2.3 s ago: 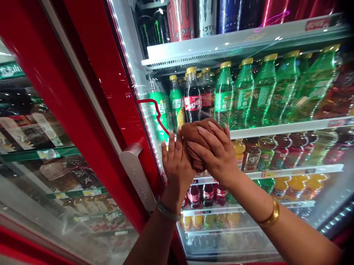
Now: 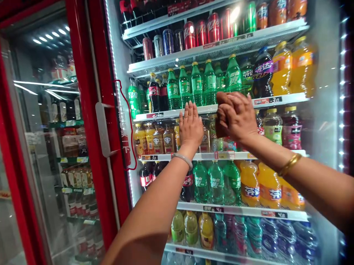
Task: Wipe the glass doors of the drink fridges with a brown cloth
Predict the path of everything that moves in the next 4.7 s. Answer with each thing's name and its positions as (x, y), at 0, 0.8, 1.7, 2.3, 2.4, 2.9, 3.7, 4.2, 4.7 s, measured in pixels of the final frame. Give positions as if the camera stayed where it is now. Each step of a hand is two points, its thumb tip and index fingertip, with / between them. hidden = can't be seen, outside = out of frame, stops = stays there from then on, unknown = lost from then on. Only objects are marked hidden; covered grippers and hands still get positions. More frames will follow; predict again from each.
brown cloth: (226, 112) (225, 113) (226, 109) (230, 116) (219, 123) (229, 122) (226, 102) (247, 101) (247, 95)
left hand: (198, 119)/(196, 104) (199, 120)/(198, 105) (200, 120)/(198, 104) (200, 120)/(198, 105) (199, 120)/(199, 104) (199, 120)/(199, 104) (250, 118)/(244, 94) (257, 117)/(253, 96) (250, 108)/(255, 99)
right hand: (215, 117)/(215, 105) (215, 121)/(214, 111) (218, 118)/(216, 108) (219, 122)/(220, 110) (212, 129)/(212, 117) (220, 128)/(220, 115) (224, 117)/(221, 95) (259, 112)/(258, 92) (264, 108)/(264, 89)

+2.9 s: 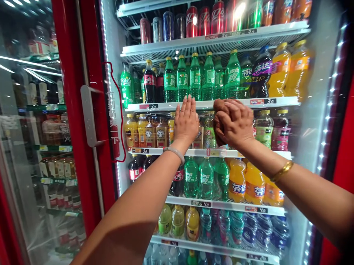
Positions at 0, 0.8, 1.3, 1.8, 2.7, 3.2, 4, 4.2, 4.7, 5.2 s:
brown cloth: (224, 119) (223, 97) (243, 99) (244, 92) (258, 114) (262, 108) (269, 109) (269, 86) (267, 87) (273, 101)
left hand: (195, 115)/(195, 98) (245, 115)/(242, 90) (251, 116)/(250, 94) (246, 106)/(252, 98) (263, 126)/(258, 123) (270, 120)/(265, 116) (274, 122)/(270, 118) (273, 106)/(272, 101) (271, 106)/(266, 101) (283, 115)/(275, 112)
right hand: (215, 124)/(216, 111) (220, 113)/(219, 90) (254, 111)/(255, 90) (259, 107)/(261, 88) (270, 105)/(266, 90) (275, 102)/(271, 88) (279, 101)/(276, 85) (279, 101)/(277, 85) (279, 102)/(277, 86) (288, 106)/(283, 89)

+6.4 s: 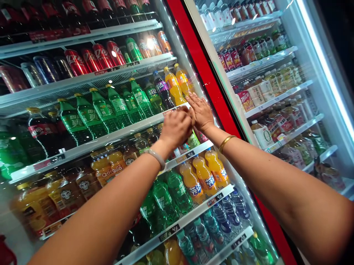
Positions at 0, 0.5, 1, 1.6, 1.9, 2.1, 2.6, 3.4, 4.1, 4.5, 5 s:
brown cloth: (181, 115) (176, 114) (181, 124) (192, 137) (177, 119) (192, 146) (181, 142) (151, 127) (163, 165) (159, 144) (159, 166)
left hand: (190, 123)/(187, 120) (189, 125)/(185, 121) (192, 135)/(188, 131) (198, 146)/(197, 142) (189, 132)/(186, 129) (197, 154)/(197, 151) (187, 153)/(188, 149) (160, 137)/(159, 131) (169, 172)/(171, 168) (165, 154)/(164, 146) (162, 175)/(164, 171)
right hand: (191, 108)/(185, 97) (190, 111)/(186, 100) (195, 122)/(191, 110) (198, 124)/(191, 113) (197, 124)/(192, 112) (197, 124)/(191, 112) (197, 125)/(192, 113) (170, 133)/(165, 119) (166, 138)/(161, 125) (167, 138)/(162, 125) (163, 144)/(156, 131)

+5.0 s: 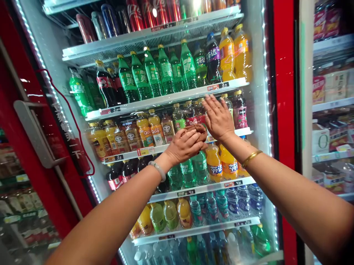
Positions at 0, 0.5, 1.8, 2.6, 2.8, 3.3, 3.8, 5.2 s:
brown cloth: (196, 135) (194, 138) (173, 125) (162, 138) (157, 148) (146, 157) (145, 120) (123, 137)
left hand: (197, 143)/(200, 140) (195, 146)/(198, 144) (174, 138)/(176, 135) (167, 149)/(159, 129) (140, 137)/(130, 119) (134, 134)/(133, 119) (134, 134)/(133, 119) (113, 144)/(111, 128)
right hand: (205, 115)/(200, 100) (202, 119)/(193, 107) (190, 123)/(192, 106) (159, 150)/(158, 126) (158, 149)/(150, 131) (144, 160)/(136, 148) (139, 126)/(138, 125) (121, 145)/(117, 143)

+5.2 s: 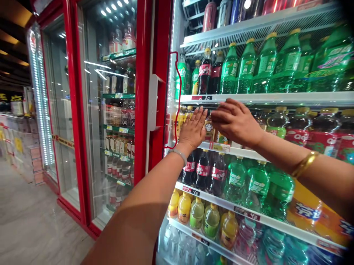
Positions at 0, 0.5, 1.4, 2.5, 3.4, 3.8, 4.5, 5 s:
brown cloth: (220, 122) (209, 127) (199, 145) (201, 168) (208, 181) (217, 179) (273, 181) (288, 188)
left hand: (202, 126)/(205, 111) (196, 127)/(197, 111) (186, 136)/(188, 122) (182, 164)/(184, 151) (188, 176)/(189, 164) (200, 174)/(200, 159) (232, 190)/(237, 177) (245, 195)/(249, 179)
right hand: (215, 130)/(210, 127) (204, 134)/(199, 132) (196, 151)/(192, 149) (196, 171)/(189, 165) (205, 185)/(199, 178) (216, 186)/(209, 182) (255, 187)/(257, 178) (275, 195)/(275, 184)

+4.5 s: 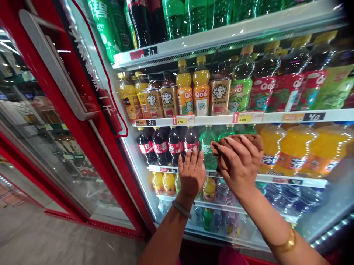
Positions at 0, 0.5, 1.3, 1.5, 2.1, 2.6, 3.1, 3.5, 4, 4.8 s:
brown cloth: (235, 149) (249, 153) (278, 171) (289, 147) (288, 165) (292, 167) (326, 170) (319, 163) (326, 167) outside
left hand: (201, 165)/(202, 151) (213, 166)/(213, 152) (236, 168)/(241, 153) (236, 168)/(240, 152) (251, 170)/(257, 154) (259, 172)/(263, 154) (280, 170)/(286, 152) (282, 172)/(288, 155) (282, 174)/(290, 156) (279, 190)/(285, 174)
right hand: (220, 159)/(219, 150) (238, 162)/(237, 152) (264, 177)/(263, 170) (266, 156)/(274, 148) (274, 172)/(275, 166) (279, 174)/(279, 168) (302, 175)/(309, 171) (300, 168)/(317, 161) (300, 172)/(311, 166) (330, 183)/(351, 172)

